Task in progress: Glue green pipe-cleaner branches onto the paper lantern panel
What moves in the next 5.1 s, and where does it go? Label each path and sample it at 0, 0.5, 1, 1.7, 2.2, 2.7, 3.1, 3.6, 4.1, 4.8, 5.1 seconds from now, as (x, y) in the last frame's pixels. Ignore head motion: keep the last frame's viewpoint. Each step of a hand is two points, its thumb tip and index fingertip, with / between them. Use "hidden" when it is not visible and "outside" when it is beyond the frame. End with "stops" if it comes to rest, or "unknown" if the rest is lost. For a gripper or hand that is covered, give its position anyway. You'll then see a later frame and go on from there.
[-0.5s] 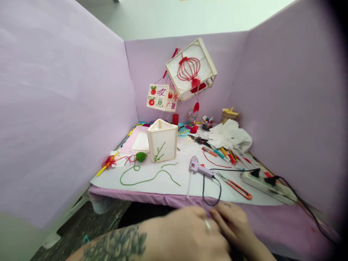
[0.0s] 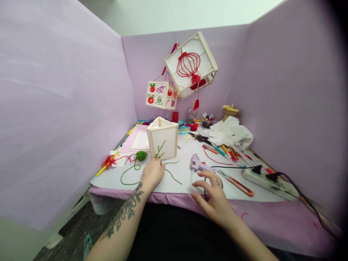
red-handled scissors: (238, 184) (238, 184) (238, 184) (238, 184) (238, 184) (232, 181) (229, 179) (238, 181) (222, 186) (191, 195) (191, 194)
short green yarn piece: (169, 162) (173, 182) (173, 184) (173, 188) (179, 188) (178, 195) (175, 178) (173, 173) (179, 173) stops
left hand: (162, 164)/(161, 165) (168, 185)/(173, 184) (174, 198)/(181, 182) (171, 187)/(171, 196) (176, 192)/(178, 190) (178, 184)/(179, 192) (175, 177)/(172, 184) (170, 176)/(170, 181) (174, 176)/(175, 180) (175, 179)/(177, 181) (176, 179)/(179, 181)
right hand: (196, 192)/(195, 188) (176, 188)/(170, 176) (176, 192)/(175, 201) (180, 191)/(176, 181) (183, 185)/(181, 189) (216, 177)/(216, 172) (230, 179)/(232, 182) (237, 179)/(237, 182) unknown

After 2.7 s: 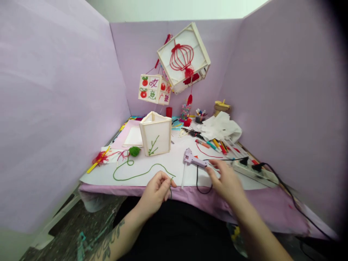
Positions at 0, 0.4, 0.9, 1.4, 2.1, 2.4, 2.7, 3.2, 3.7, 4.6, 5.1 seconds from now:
red-handled scissors: (222, 172) (219, 171) (227, 172) (212, 177) (184, 187) (183, 186) (183, 185) (222, 175) (219, 173) (226, 176) (226, 176)
short green yarn piece: (171, 188) (168, 171) (167, 167) (172, 167) (171, 167) (171, 167) (166, 163) hidden hidden (178, 168) (179, 169)
left hand: (171, 177)/(172, 185) (168, 171)/(165, 178) (163, 170)/(164, 175) (167, 170)/(168, 174) (168, 172)/(170, 175) (169, 172)/(172, 174) (165, 169)/(168, 170) (180, 154)/(179, 152) (181, 153)/(182, 154) (179, 167)/(176, 162) (180, 168)/(177, 165)
right hand: (208, 169)/(207, 164) (220, 171)/(222, 173) (226, 170)/(227, 173) unknown

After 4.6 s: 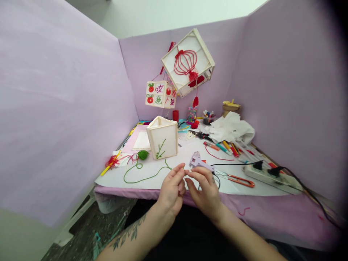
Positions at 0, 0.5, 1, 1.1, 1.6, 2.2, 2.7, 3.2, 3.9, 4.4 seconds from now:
short green yarn piece: (185, 171) (186, 172) (190, 175) (191, 176) (190, 177) (189, 181) (190, 182) (192, 188) (192, 182) (192, 183)
left hand: (186, 170)/(184, 165) (187, 171)/(184, 168) (191, 175)/(190, 172) (192, 176)/(192, 175) (191, 176)/(191, 180) (191, 182)/(189, 187) (192, 181)/(189, 188) (192, 189)/(192, 195) (192, 186)/(194, 182) (192, 185)/(193, 184)
right hand: (190, 178)/(188, 174) (190, 178)/(186, 177) (196, 176)/(195, 178) (197, 176)/(196, 178) (194, 179)/(193, 182) (190, 181)/(192, 180) (191, 184)/(190, 181) (192, 188)/(193, 191) (196, 180)/(196, 185) (195, 181)/(196, 186)

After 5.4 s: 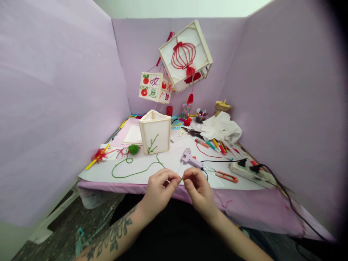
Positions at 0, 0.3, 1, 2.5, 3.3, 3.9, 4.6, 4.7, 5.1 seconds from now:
purple hot glue gun: (190, 159) (190, 159) (190, 159) (188, 156) (202, 170) (203, 172) (197, 181) stops
short green yarn piece: (182, 178) (182, 179) (184, 179) (171, 171) (169, 166) stops
left hand: (179, 178)/(180, 182) (180, 178)/(180, 183) (182, 181)/(183, 181) (169, 170)/(169, 175) (166, 166)/(168, 171) (166, 169)/(169, 173) stops
right hand: (186, 179)/(185, 179) (185, 180)/(185, 181) (188, 178)/(188, 183) (190, 161)/(191, 156) (208, 182)/(193, 181) (205, 186)/(192, 183) (183, 187)/(183, 187) (182, 186)/(183, 187) (182, 187)/(180, 183)

